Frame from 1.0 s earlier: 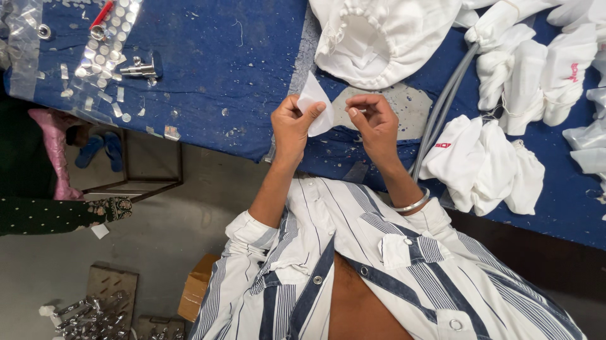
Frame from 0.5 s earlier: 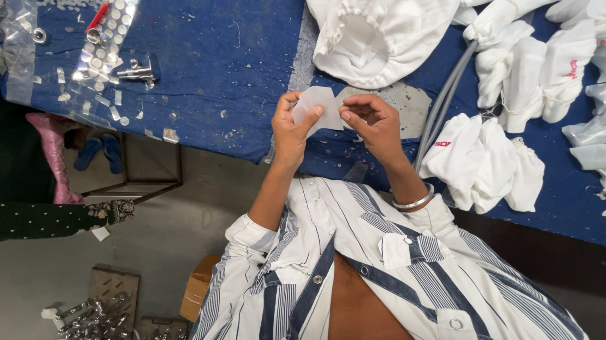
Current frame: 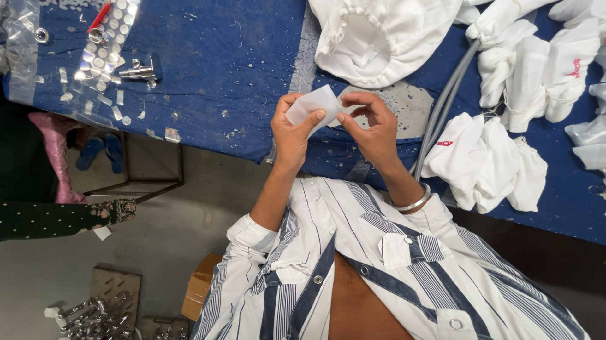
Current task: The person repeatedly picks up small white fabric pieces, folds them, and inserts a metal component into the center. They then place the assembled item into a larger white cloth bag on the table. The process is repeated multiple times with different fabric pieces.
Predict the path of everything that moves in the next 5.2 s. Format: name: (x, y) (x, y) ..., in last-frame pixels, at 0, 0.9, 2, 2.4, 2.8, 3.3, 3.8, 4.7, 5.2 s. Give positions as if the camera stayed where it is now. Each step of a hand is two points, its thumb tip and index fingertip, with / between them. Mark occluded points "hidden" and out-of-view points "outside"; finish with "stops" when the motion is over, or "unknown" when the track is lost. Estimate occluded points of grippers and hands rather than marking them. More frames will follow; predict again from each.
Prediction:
small white pouch: (315, 108) (325, 110) (311, 113) (256, 129) (174, 148) (156, 138) (180, 105) (357, 137) hidden
chrome metal valve: (141, 72) (141, 72) (141, 72) (141, 72) (114, 65) (140, 60) (190, 103) hidden hidden
left hand: (322, 112)/(305, 99) (327, 115)/(321, 104) (293, 117)/(274, 90) (247, 115)/(240, 92) (134, 142)/(156, 132) (110, 138)/(139, 121) (139, 97)/(160, 78) (341, 140)/(366, 152) (413, 178)/(415, 174)
right hand: (341, 117)/(348, 100) (341, 111)/(352, 98) (319, 133)/(316, 115) (260, 186)/(245, 135) (152, 82)/(142, 66) (161, 63)/(154, 48) (219, 105)/(219, 91) (366, 139)/(375, 138) outside

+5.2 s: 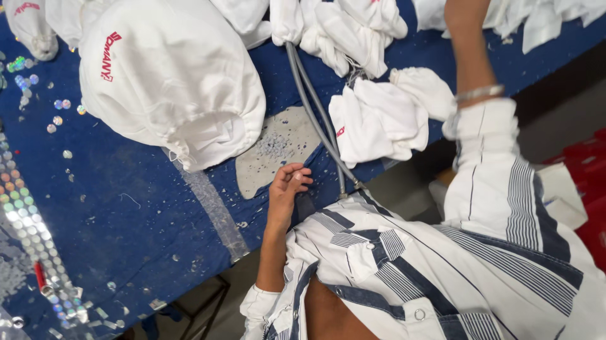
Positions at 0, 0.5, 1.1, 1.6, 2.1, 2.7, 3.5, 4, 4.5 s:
small white pouch: hidden hidden hidden (232, 109) (255, 95) (244, 160) (249, 178) (240, 180) (250, 177)
left hand: (299, 174)/(302, 166) (308, 173)/(304, 165) (301, 181)/(297, 172) (271, 145)/(248, 130) (252, 126)/(233, 104) (245, 151)/(240, 148) (254, 177)/(243, 170) (246, 173)/(234, 175) (252, 171)/(249, 161)

